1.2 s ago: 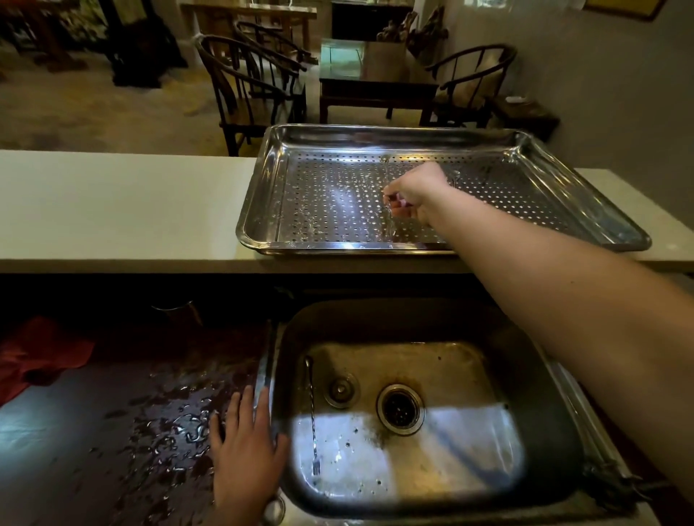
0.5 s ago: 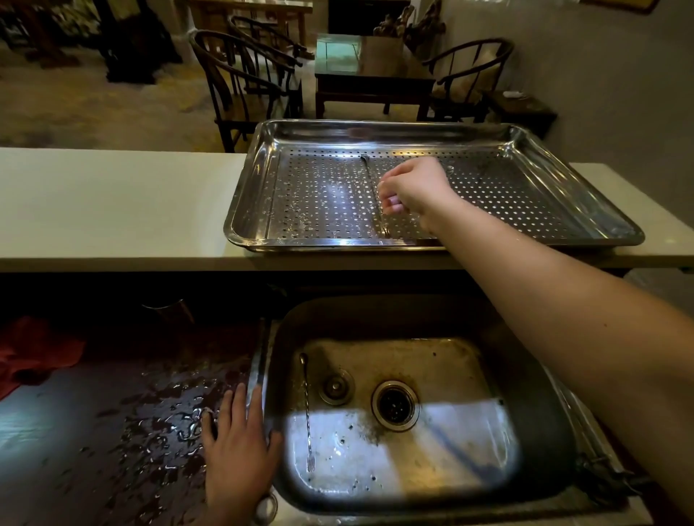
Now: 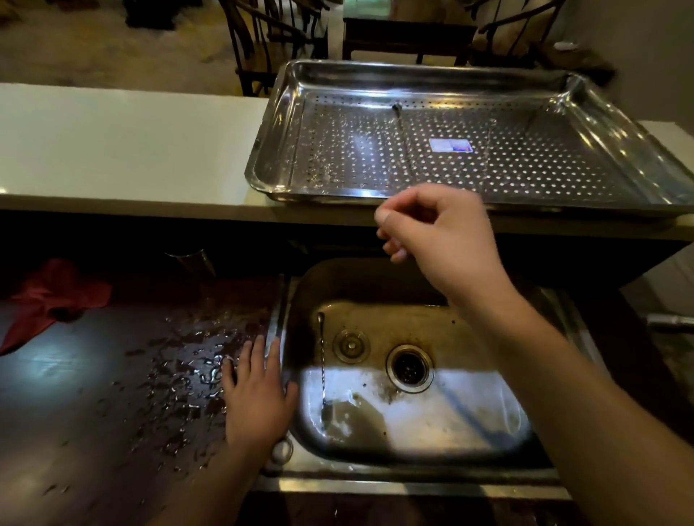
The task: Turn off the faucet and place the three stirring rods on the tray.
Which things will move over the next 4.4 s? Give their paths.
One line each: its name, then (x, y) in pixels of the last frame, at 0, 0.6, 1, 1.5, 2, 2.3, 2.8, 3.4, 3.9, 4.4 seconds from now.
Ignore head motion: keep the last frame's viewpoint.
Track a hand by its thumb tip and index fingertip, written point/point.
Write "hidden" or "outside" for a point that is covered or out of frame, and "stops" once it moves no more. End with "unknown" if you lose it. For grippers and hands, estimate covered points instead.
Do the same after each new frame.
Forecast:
twisted metal stirring rod with fork end: (323, 367) (323, 367) (321, 359) (328, 360) (354, 347) (377, 326) (491, 109) (459, 149) (453, 152) (447, 159)
left hand: (291, 380)/(273, 340) (293, 376)/(272, 337) (293, 375)/(273, 336) (291, 376)/(272, 337) (297, 377)/(272, 335) (301, 377)/(268, 333) (297, 389)/(276, 341) (345, 236)/(325, 182) (375, 172)/(352, 133) (374, 176)/(355, 145)
right hand: (383, 216)/(379, 219) (334, 363)/(332, 373) (317, 380)/(329, 383) (328, 381)/(331, 384) (362, 371)/(358, 378) (385, 362)/(381, 364) (493, 136)/(489, 146) (460, 168)/(466, 172) (457, 167)/(467, 177) (488, 158)/(495, 168)

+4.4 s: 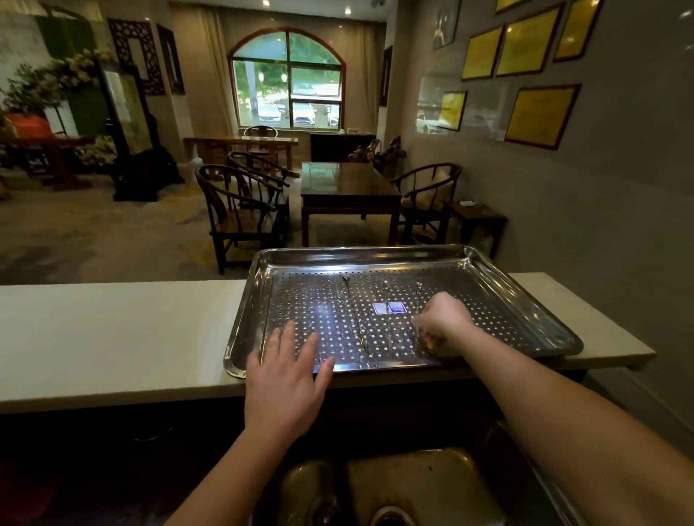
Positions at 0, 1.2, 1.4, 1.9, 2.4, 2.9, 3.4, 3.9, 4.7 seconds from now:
twisted metal stirring rod with fork end: (388, 320) (388, 320) (388, 320) (391, 318) (393, 315) (386, 288) stops
twisted metal stirring rod with fork end: (426, 317) (436, 301) (439, 300) (462, 270) stops
left hand: (329, 357)/(313, 328) (333, 344)/(322, 330) (332, 346)/(322, 332) (332, 347)/(322, 332) (331, 353)/(322, 350) (331, 347)/(322, 338) (330, 352)/(321, 347) (331, 349)/(323, 340) (331, 350)/(322, 347)
right hand: (417, 321)/(423, 328) (427, 325)/(428, 325) (427, 325)/(429, 327) (393, 319)/(404, 322) (409, 321)/(405, 323) (353, 317)/(369, 320) (365, 325)/(365, 328) (371, 333)/(371, 337) (369, 335)/(367, 343)

